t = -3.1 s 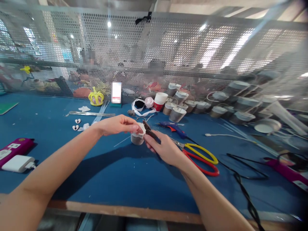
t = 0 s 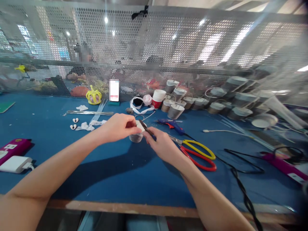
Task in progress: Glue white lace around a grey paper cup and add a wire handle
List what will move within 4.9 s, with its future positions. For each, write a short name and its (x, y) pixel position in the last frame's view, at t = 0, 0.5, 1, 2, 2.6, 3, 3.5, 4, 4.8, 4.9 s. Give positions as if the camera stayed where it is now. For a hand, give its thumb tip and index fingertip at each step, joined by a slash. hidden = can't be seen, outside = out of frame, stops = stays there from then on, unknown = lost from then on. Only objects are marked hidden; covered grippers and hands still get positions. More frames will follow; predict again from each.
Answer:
thin silver wire: (135, 126) (135, 127) (135, 137) (134, 125) (135, 133) (135, 125) (137, 134) (135, 132) (139, 135) (137, 125)
left hand: (139, 129)/(134, 132) (138, 131)/(132, 134) (141, 134)/(134, 137) (136, 129)/(131, 132) (140, 126)/(140, 133) (138, 128)/(133, 132) (141, 131)/(135, 135) (138, 127)/(137, 133) (144, 134)/(137, 137) (137, 129)/(135, 132)

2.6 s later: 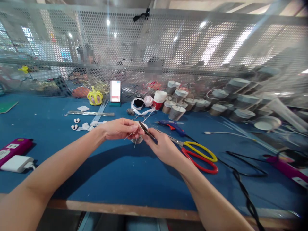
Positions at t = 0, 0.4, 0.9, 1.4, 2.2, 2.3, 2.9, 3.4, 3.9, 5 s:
thin silver wire: (136, 134) (135, 126) (137, 136) (136, 133) (140, 136) (138, 126) (139, 127) (136, 126) (139, 131) (145, 122)
left hand: (140, 127)/(141, 134) (139, 129)/(134, 133) (142, 132)/(136, 137) (138, 128)/(138, 134) (145, 135)/(138, 138) (137, 130)/(135, 133) (141, 132)/(136, 135) (138, 130)/(134, 133) (144, 131)/(136, 137) (140, 125)/(139, 131)

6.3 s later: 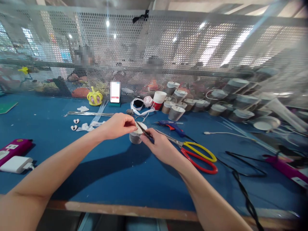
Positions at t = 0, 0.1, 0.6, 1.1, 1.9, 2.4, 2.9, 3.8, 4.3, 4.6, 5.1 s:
dark pliers with blue handles: (146, 134) (146, 134) (150, 133) (151, 131) (152, 131) (152, 129) (150, 132) (151, 131) (151, 133) (152, 132) (150, 142)
thin silver wire: (138, 124) (138, 125) (142, 124) (145, 121) (147, 120) (150, 118) (150, 118) (153, 117) (157, 114) (153, 116) (142, 117)
left hand: (135, 128)/(133, 130) (136, 129)/(133, 131) (143, 131)/(135, 135) (141, 124)/(136, 131) (142, 126)/(138, 134) (141, 126)/(139, 130) (142, 125)/(140, 128) (143, 121)/(140, 129) (144, 126)/(141, 133) (146, 125)/(139, 131) (136, 118)/(145, 109)
right hand: (141, 135)/(142, 137) (141, 135)/(142, 138) (143, 133)/(145, 139) (145, 131)/(146, 139) (145, 131)/(144, 138) (147, 129)/(147, 136) (144, 132)/(145, 138) (145, 131)/(145, 138) (144, 133)/(144, 139) (144, 132)/(145, 139) (143, 139)/(140, 150)

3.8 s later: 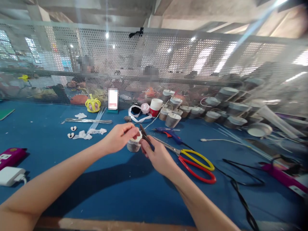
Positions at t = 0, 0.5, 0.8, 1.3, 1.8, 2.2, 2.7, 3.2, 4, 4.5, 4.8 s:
dark pliers with blue handles: (147, 139) (147, 142) (148, 141) (146, 151) (156, 139) (154, 135) (154, 136) (153, 136) (148, 141) stops
thin silver wire: (149, 125) (152, 123) (148, 125) (138, 125) (135, 120) (140, 126) (139, 125) (139, 125) (140, 131) (140, 133) (139, 131)
left hand: (138, 129)/(136, 137) (140, 135)/(137, 141) (142, 134)/(135, 139) (132, 126)/(140, 118) (130, 122)/(132, 124) (135, 132)/(137, 134) (133, 130)/(135, 131) (134, 130)/(134, 131) (141, 132)/(138, 135) (142, 133)/(138, 136) (138, 133)/(138, 136)
right hand: (141, 140)/(142, 147) (140, 141)/(141, 147) (140, 140)/(141, 147) (139, 148)/(136, 160) (153, 136)/(139, 140) (147, 136)/(146, 136) (147, 136)/(147, 134) (146, 136)/(147, 135) (142, 141)/(143, 138) (142, 143)/(142, 142) (141, 143)/(140, 141)

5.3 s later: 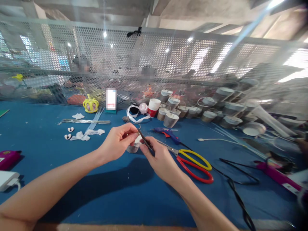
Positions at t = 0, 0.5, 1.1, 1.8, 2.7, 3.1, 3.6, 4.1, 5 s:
left hand: (138, 134)/(138, 138) (138, 134)/(137, 137) (142, 136)/(136, 141) (140, 137)/(134, 140) (140, 134)/(138, 138) (140, 134)/(137, 137) (141, 136)/(142, 142) (138, 132)/(139, 137) (138, 135)/(142, 137)

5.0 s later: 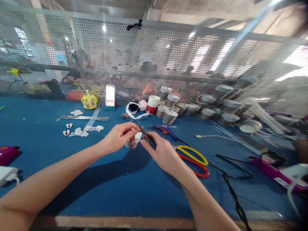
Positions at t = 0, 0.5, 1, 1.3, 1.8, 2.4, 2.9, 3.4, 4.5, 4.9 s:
dark pliers with blue handles: (149, 138) (149, 139) (155, 117) (154, 118) (153, 119) stops
thin silver wire: (136, 128) (136, 128) (128, 118) (128, 117) (124, 121) (133, 151) (136, 149) (146, 134) (155, 126) (158, 122)
left hand: (137, 131)/(141, 133) (137, 130)/(140, 134) (127, 117)/(129, 119) (126, 116)/(129, 118) (127, 111)/(127, 112) (137, 126)/(134, 127) (138, 125)/(132, 129) (147, 148)/(138, 148) (111, 91)/(112, 83) (151, 130)/(144, 130)
right hand: (141, 139)/(143, 139) (141, 140)/(142, 139) (150, 121)/(157, 120) (142, 120)/(147, 118) (137, 112)/(135, 121) (131, 140)/(133, 142) (133, 143)/(134, 145) (142, 133)/(145, 135) (150, 126)/(151, 129) (151, 123)/(154, 126)

